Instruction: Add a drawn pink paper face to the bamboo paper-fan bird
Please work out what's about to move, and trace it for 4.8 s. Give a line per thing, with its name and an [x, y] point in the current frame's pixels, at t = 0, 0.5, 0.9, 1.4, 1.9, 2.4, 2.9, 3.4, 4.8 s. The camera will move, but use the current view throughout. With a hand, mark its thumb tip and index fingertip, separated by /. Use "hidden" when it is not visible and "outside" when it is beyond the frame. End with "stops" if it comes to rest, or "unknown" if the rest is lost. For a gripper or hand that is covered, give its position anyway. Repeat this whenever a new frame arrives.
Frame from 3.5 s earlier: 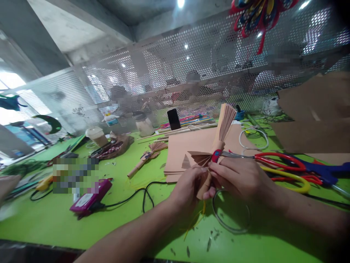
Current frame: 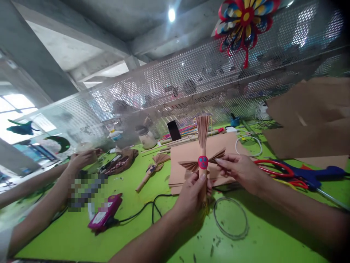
paper-fan bird with pink face: [203, 162] [203, 160] [203, 161] [202, 162] [202, 164] [205, 165] [203, 166] [205, 167] [206, 169]
left hand: [207, 175]/[209, 176] [206, 170]/[209, 180] [207, 170]/[208, 183] [211, 173]/[210, 181] [211, 174]/[209, 184] [209, 174]/[213, 188] [210, 175]/[210, 188] [209, 176]/[210, 189] [207, 179]/[217, 196]
right hand: [216, 161]/[215, 164] [212, 171]/[207, 165] [210, 173]/[204, 164] [207, 175]/[202, 165] [209, 175]/[203, 165] [210, 172]/[208, 170] [214, 168]/[219, 157] [216, 168]/[214, 169] [213, 174]/[213, 177]

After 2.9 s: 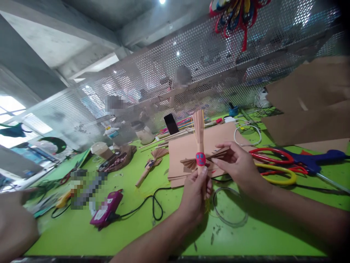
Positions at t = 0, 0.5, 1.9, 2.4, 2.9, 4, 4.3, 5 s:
paper-fan bird with pink face: [201, 159] [203, 159] [204, 161] [205, 162] [204, 163] [201, 157] [203, 158] [208, 162]
left hand: [207, 167]/[208, 180] [206, 167]/[208, 181] [205, 171]/[215, 187] [206, 171]/[214, 185] [207, 173]/[216, 186] [203, 166]/[211, 174] [205, 167]/[214, 177] [212, 170]/[218, 173]
right hand: [211, 160]/[216, 148] [214, 160]/[212, 160] [211, 166]/[211, 168] [212, 166]/[211, 170] [210, 167]/[210, 171] [213, 160]/[211, 162] [215, 164]/[209, 167] [216, 164]/[208, 167]

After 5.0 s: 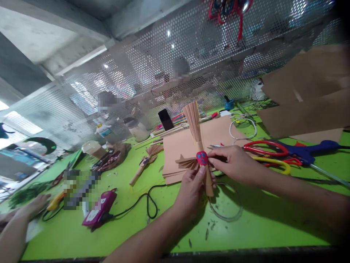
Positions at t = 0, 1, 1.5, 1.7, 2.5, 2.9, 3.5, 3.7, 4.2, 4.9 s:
paper-fan bird with pink face: [202, 158] [200, 157] [201, 159] [202, 158] [200, 157] [197, 154] [197, 154] [197, 155] [194, 154] [209, 161]
left hand: [206, 166]/[212, 168] [203, 165]/[206, 165] [206, 166]/[213, 169] [207, 166]/[214, 168] [204, 165]/[211, 168] [201, 162]/[206, 165] [202, 164]/[204, 163] [202, 165]/[205, 162] [199, 163]/[202, 160] [213, 173]/[213, 170]
right hand: [210, 160]/[202, 162] [208, 163]/[204, 166] [211, 163]/[213, 174] [211, 164]/[214, 175] [210, 164]/[206, 168] [209, 153]/[205, 157] [214, 156]/[209, 154] [214, 145]/[210, 142] [214, 139]/[214, 146] [206, 145]/[206, 143]

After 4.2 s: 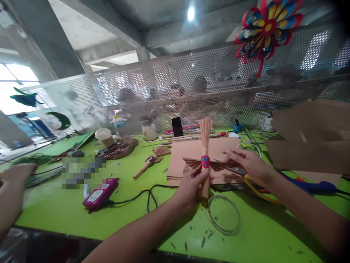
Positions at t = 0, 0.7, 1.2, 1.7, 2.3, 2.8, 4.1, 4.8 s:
paper-fan bird with pink face: [205, 161] [218, 171] [219, 172] [212, 167] [196, 155] [202, 158] [205, 160] [203, 161]
left hand: [209, 170]/[210, 169] [220, 182]/[219, 181] [223, 182]/[222, 179] [218, 178]/[218, 177] [203, 165]/[203, 165] [208, 169]/[209, 167] [202, 169]/[202, 171] [196, 164]/[195, 162]
right hand: [226, 153]/[224, 159] [219, 155]/[218, 154] [221, 157]/[219, 155] [227, 148]/[224, 154] [220, 158]/[216, 170] [203, 183]/[201, 185] [205, 188]/[197, 182] [206, 187]/[197, 182]

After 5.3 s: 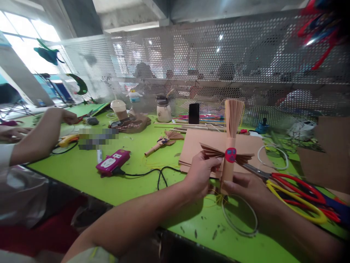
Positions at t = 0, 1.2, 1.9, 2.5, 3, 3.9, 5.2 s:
paper-fan bird with pink face: [230, 155] [235, 157] [235, 158] [235, 158] [233, 156] [230, 149] [233, 143]
left hand: [226, 160]/[223, 155] [234, 163]/[231, 157] [233, 165]/[232, 161] [233, 165]/[235, 164] [225, 167]/[229, 167] [234, 168]/[233, 170] [243, 166]/[234, 164]
right hand: [225, 184]/[214, 176] [226, 186]/[217, 182] [225, 187]/[216, 184] [226, 188]/[218, 188] [226, 185]/[216, 179] [225, 176]/[215, 173] [227, 175]/[221, 177]

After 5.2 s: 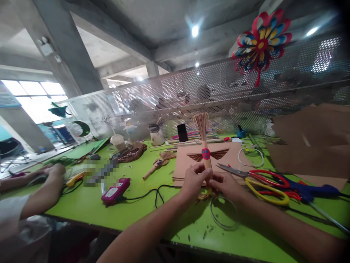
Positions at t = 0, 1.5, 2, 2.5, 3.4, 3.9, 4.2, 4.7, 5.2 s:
paper-fan bird with pink face: [206, 154] [204, 155] [204, 153] [195, 147] [184, 144] [185, 144] [200, 149] [198, 150] [197, 148]
left hand: [214, 170]/[211, 170] [208, 170]/[211, 172] [207, 167]/[210, 169] [200, 158]/[202, 161] [190, 154]/[191, 156] [191, 155]/[192, 156] [204, 163]/[207, 163] [205, 164]/[207, 164] [198, 160]/[200, 163]
right hand: [205, 180]/[206, 184] [205, 184]/[204, 187] [203, 186]/[204, 191] [200, 191]/[206, 203] [208, 179]/[209, 187] [211, 178]/[214, 185] [207, 174]/[205, 175] [209, 173]/[213, 178] [205, 181]/[207, 189]

